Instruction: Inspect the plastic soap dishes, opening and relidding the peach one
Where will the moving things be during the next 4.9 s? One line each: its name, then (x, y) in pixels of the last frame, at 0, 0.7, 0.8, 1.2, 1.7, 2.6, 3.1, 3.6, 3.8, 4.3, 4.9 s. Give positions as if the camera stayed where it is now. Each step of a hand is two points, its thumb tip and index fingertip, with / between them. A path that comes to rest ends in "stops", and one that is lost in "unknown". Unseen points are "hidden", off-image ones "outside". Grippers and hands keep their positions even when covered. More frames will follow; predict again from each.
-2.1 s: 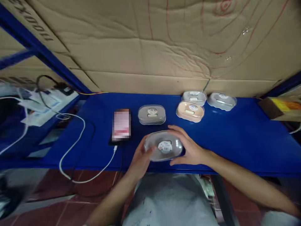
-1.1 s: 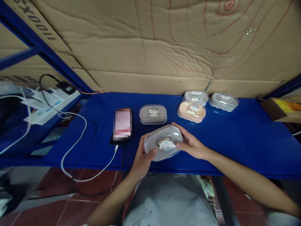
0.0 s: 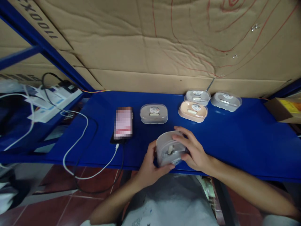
grey soap dish with clear lid: (170, 149) (167, 149) (167, 148) (162, 142) (163, 145) (168, 148) (163, 148) (158, 149) (156, 149) (159, 148) (164, 145)
left hand: (172, 164)/(163, 142) (163, 145)/(164, 134) (163, 144)/(163, 134) (159, 145)/(157, 132) (161, 145)/(158, 131) (160, 149)/(162, 133) (158, 148)/(160, 133) (157, 149)/(159, 135) (158, 150)/(159, 135) (158, 147)/(158, 134) (152, 146)/(141, 133)
right hand: (180, 160)/(173, 137) (177, 134)/(171, 128) (176, 135)/(173, 126) (168, 157)/(173, 122) (169, 155)/(172, 123) (169, 177)/(167, 130) (170, 174)/(169, 131) (172, 178)/(169, 134) (171, 179)/(169, 134) (167, 172)/(167, 132) (177, 156)/(166, 137)

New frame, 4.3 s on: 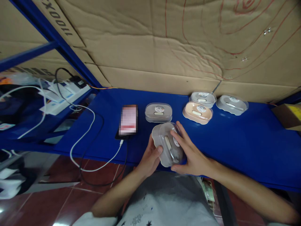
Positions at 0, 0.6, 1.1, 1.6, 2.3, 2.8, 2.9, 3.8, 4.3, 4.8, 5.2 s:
grey soap dish with clear lid: (167, 144) (171, 142) (157, 115) (160, 108) stops
peach soap dish base: (198, 114) (198, 114) (198, 114) (190, 124) (177, 147) stops
clear plastic lid with sticker: (199, 110) (199, 110) (199, 110) (192, 122) (176, 132) (181, 121) (181, 119) stops
left hand: (162, 145)/(162, 133) (156, 144)/(146, 131) (165, 153)/(166, 147) (172, 156)/(171, 138) (176, 160)/(172, 134) (175, 160)/(172, 136) (176, 160)/(175, 139) (177, 160)/(173, 138) stops
right hand: (169, 170)/(172, 131) (180, 156)/(170, 136) (170, 121)/(160, 113) (195, 137)/(191, 123) (188, 140)/(183, 130) (187, 127)/(184, 118) (188, 128)/(182, 119) (178, 159)/(175, 157) (178, 163)/(170, 145) (176, 161)/(169, 149) (176, 161)/(169, 149)

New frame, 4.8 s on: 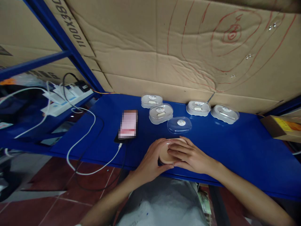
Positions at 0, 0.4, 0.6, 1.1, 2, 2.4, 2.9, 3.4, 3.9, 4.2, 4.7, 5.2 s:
peach soap dish base: (173, 151) (173, 151) (173, 152) (172, 151) (175, 147) (180, 139) (180, 139) (181, 135) (177, 134) (170, 142) stops
cream soap dish insert tray: hidden hidden hidden hidden (174, 162) (180, 170) (181, 171) (178, 158) (173, 154) (159, 152) (158, 152) (160, 154)
left hand: (174, 166)/(170, 142) (174, 166)/(170, 142) (175, 165)/(171, 142) (173, 165)/(169, 141) (172, 165)/(164, 137) (176, 188)/(182, 168) (176, 185)/(181, 168) (173, 173)/(176, 150) (173, 166)/(165, 141) (169, 157)/(158, 135) (169, 156)/(158, 134) (170, 159)/(160, 135)
right hand: (173, 166)/(166, 154) (173, 166)/(166, 154) (172, 167)/(168, 153) (173, 166)/(168, 153) (178, 160)/(173, 147) (180, 152)/(178, 141) (181, 148)/(176, 139) (182, 145)/(178, 132) (183, 144)/(177, 134) (174, 159)/(168, 142) (173, 160)/(167, 145) (174, 161)/(168, 145)

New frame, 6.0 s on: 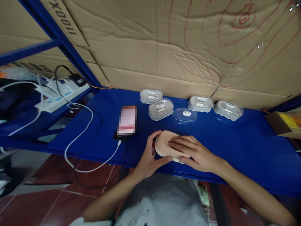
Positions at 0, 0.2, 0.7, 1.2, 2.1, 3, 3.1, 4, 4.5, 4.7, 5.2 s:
peach soap dish base: (171, 144) (171, 147) (169, 146) (168, 144) (169, 147) (167, 153) (167, 153) (165, 146) (173, 150) (171, 149) (170, 149)
left hand: (172, 158)/(160, 133) (171, 160)/(160, 133) (170, 156)/(158, 133) (167, 151)/(156, 131) (160, 147)/(157, 132) (153, 143)/(159, 133) (153, 143)/(160, 133) (158, 152)/(151, 130) (170, 171)/(159, 131) (167, 154)/(164, 137) (166, 156)/(163, 143)
right hand: (179, 160)/(169, 145) (178, 168)/(169, 147) (176, 162)/(170, 147) (179, 153)/(171, 141) (180, 155)/(173, 147) (177, 168)/(170, 151) (177, 166)/(170, 151) (182, 155)/(172, 132) (185, 140)/(176, 135) (183, 144)/(177, 133) (181, 149)/(180, 140)

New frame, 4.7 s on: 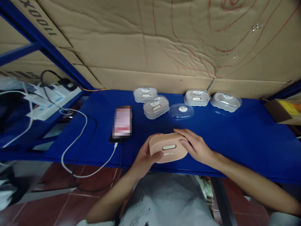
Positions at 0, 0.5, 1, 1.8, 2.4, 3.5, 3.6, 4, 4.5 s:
peach soap dish base: (168, 148) (167, 147) (169, 156) (157, 142) (166, 148) stops
clear plastic lid with sticker: (182, 111) (182, 111) (182, 111) (184, 128) (176, 143) (175, 144) stops
left hand: (164, 153)/(160, 135) (163, 155)/(160, 142) (155, 151)/(170, 147) (145, 136)/(161, 132) (174, 170)/(162, 133) unknown
right hand: (180, 141)/(173, 130) (178, 146)/(177, 137) (177, 149)/(171, 134) (180, 138)/(179, 119) (176, 164)/(176, 127) (174, 158)/(174, 130) (174, 155)/(174, 129) (177, 148)/(174, 126) (177, 152)/(174, 127)

